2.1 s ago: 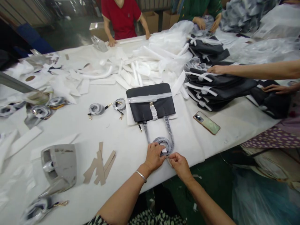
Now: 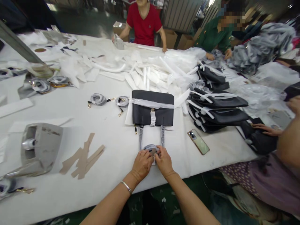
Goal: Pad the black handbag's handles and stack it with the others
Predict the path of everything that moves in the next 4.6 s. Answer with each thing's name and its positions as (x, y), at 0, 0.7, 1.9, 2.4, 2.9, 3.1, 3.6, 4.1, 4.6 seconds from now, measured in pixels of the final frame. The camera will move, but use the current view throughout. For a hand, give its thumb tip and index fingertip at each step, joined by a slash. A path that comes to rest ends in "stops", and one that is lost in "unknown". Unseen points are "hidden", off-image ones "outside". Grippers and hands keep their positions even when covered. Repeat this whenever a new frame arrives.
left hand: (154, 159)/(155, 158) (152, 160)/(155, 158) (151, 160)/(151, 157) (150, 158)/(150, 155) (152, 158)/(150, 159) (152, 158)/(150, 159) (151, 160)/(151, 158) (149, 159)/(152, 155) (148, 159)/(151, 159)
right hand: (158, 154)/(157, 148) (155, 150)/(154, 153) (152, 153)/(152, 155) (152, 157)/(152, 159) (152, 157)/(153, 159) (153, 156)/(153, 159) (153, 157)/(153, 159) (153, 158)/(153, 159) (152, 166)/(150, 167)

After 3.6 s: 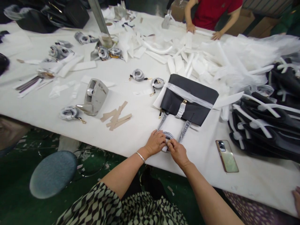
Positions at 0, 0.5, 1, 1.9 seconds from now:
left hand: (165, 144)/(166, 144) (164, 143)/(168, 141) (163, 143)/(166, 144) (163, 151)/(167, 145)
right hand: (168, 143)/(168, 145) (168, 143)/(168, 145) (165, 149)/(163, 150) (171, 162)/(163, 150)

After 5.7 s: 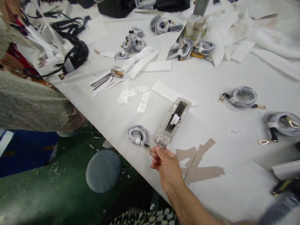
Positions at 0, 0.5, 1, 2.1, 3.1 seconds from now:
piece of clear tape: (158, 146) outside outside hidden outside
right hand: (154, 146)/(153, 153) outside outside unknown

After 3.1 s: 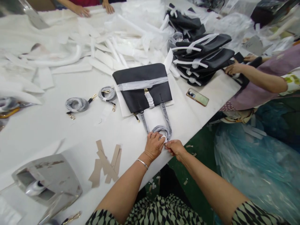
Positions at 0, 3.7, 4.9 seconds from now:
black handbag with foam padding: (143, 87) (152, 91) (158, 99)
coiled plastic-wrapped strap: (159, 134) hidden (129, 120)
left hand: (163, 143)/(165, 140) (120, 103)/(115, 110) (123, 112)/(116, 116)
right hand: (164, 143)/(165, 146) (147, 76)/(146, 78) (156, 87)/(156, 90)

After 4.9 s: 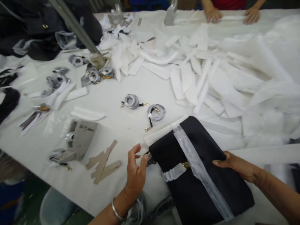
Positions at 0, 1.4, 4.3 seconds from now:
black handbag with foam padding: (199, 172) (193, 217) hidden
left hand: (145, 156)/(139, 147) (158, 156)/(158, 148) unknown
right hand: (213, 162)/(209, 161) (215, 221)/(211, 216) unknown

